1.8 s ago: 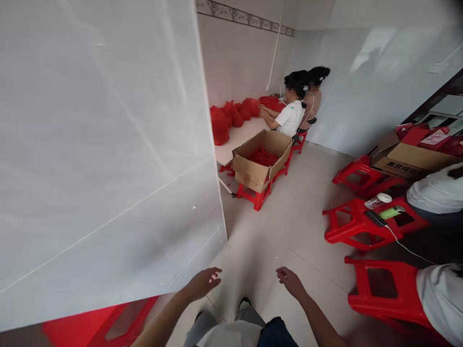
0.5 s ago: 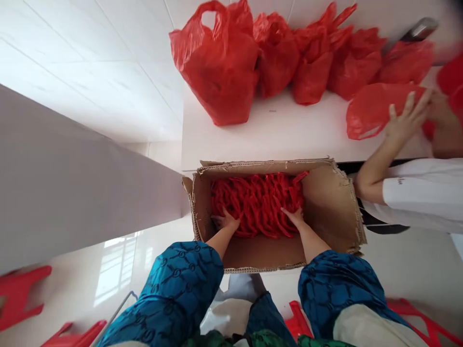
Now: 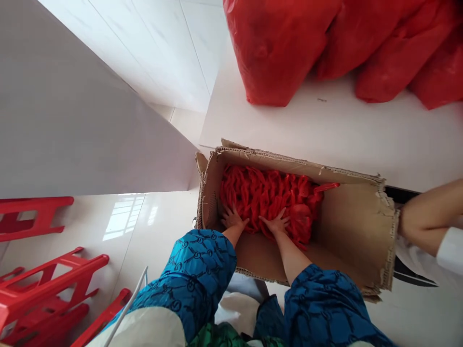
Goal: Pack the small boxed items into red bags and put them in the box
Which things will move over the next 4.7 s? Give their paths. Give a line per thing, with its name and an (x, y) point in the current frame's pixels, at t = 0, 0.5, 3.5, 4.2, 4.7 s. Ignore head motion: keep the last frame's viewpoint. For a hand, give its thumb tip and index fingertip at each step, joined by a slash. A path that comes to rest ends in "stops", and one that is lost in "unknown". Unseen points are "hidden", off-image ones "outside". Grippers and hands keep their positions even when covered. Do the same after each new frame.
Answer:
bunch of red plastic bags: (259, 210) (261, 207) outside outside outside
left hand: (249, 220)/(233, 204) (257, 218)/(237, 206) outside unknown
right hand: (261, 216)/(287, 209) (261, 217)/(284, 209) outside outside outside

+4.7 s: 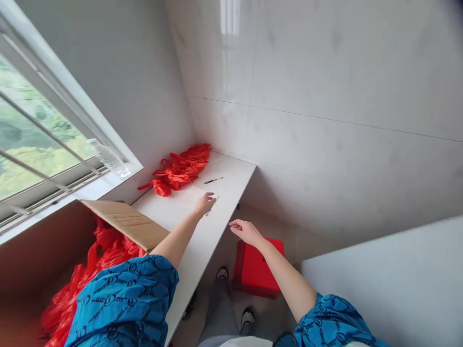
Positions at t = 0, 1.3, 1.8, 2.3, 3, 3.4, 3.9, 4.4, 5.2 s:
bunch of red plastic bags: hidden outside outside outside outside hidden hidden hidden (271, 335)

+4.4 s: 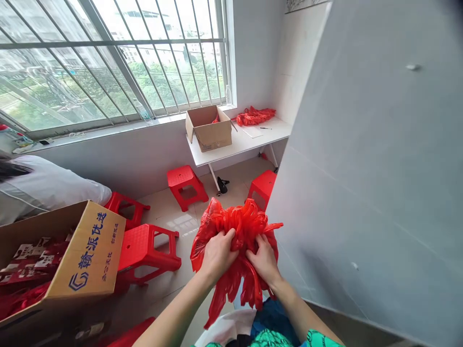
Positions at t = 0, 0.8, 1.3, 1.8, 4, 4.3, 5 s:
bunch of red plastic bags: (237, 246) (246, 147) (248, 111) (251, 115) (256, 115) stops
left hand: (234, 250)/(234, 242) (237, 137)/(237, 135) (243, 103)/(242, 101) (247, 105)/(243, 103) unknown
right hand: (251, 249)/(248, 236) (244, 141)/(246, 140) (248, 103)/(249, 102) (255, 108)/(256, 106) (251, 131)/(247, 125) (252, 129)/(249, 129) (249, 132)/(246, 127)

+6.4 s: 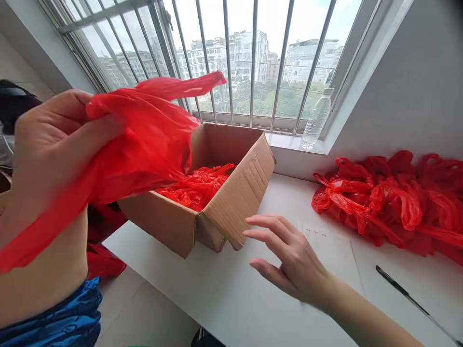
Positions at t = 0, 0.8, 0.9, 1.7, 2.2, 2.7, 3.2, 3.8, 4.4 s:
small knotted red bag: (137, 145) (231, 165) (231, 165) hidden hidden hidden hidden hidden hidden
small knotted red bag: (336, 200) (336, 200) (336, 200) (327, 195) (318, 201) (325, 220) (317, 239) (322, 248) (315, 261)
left hand: (119, 122)/(122, 112) (231, 164)/(229, 158) (234, 168)/(229, 159) unknown
right hand: (252, 263)/(246, 239) (190, 247)/(189, 233) (187, 253)/(189, 237) (319, 196)/(320, 191) (348, 201)/(347, 195) (364, 232)/(369, 212) (355, 257)/(357, 259) (356, 251)/(353, 238) (333, 259)/(325, 240)

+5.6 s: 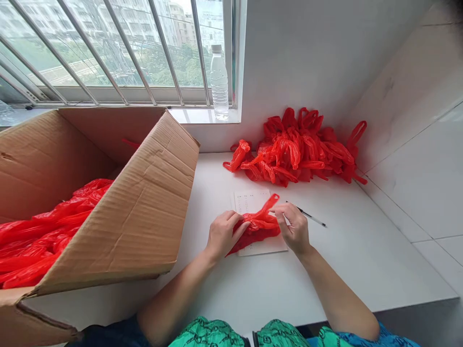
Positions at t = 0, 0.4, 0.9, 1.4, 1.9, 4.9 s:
small knotted red bag: (255, 227) (250, 232) (247, 226) (248, 229) (248, 229) (119, 167)
left hand: (248, 223)/(244, 226) (240, 215)/(248, 217) (228, 209)/(230, 206) (250, 230)/(250, 206) (250, 231)/(249, 207) (210, 327)/(231, 322)
right hand: (277, 214)/(269, 215) (256, 224)/(254, 225) (271, 223)/(267, 219) (248, 225)/(249, 204) (247, 226)/(249, 205) (236, 174)/(234, 173)

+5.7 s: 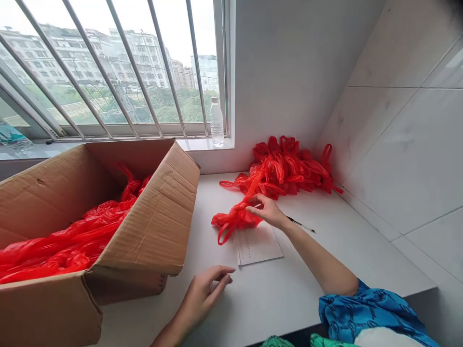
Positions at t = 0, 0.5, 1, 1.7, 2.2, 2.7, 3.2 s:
small knotted red bag: (236, 218) (247, 233) (254, 229) (247, 235) stops
left hand: (230, 277)/(236, 275) (234, 239)/(234, 239) (245, 232)/(246, 218) (252, 247)/(246, 219) (252, 247)/(246, 219) (252, 247)/(246, 219) (250, 236)/(242, 215)
right hand: (246, 208)/(247, 203) (263, 230)/(258, 229) (262, 225)/(259, 219) (249, 238)/(250, 218) (249, 238)/(251, 218) (248, 238)/(250, 218) (255, 232)/(252, 218)

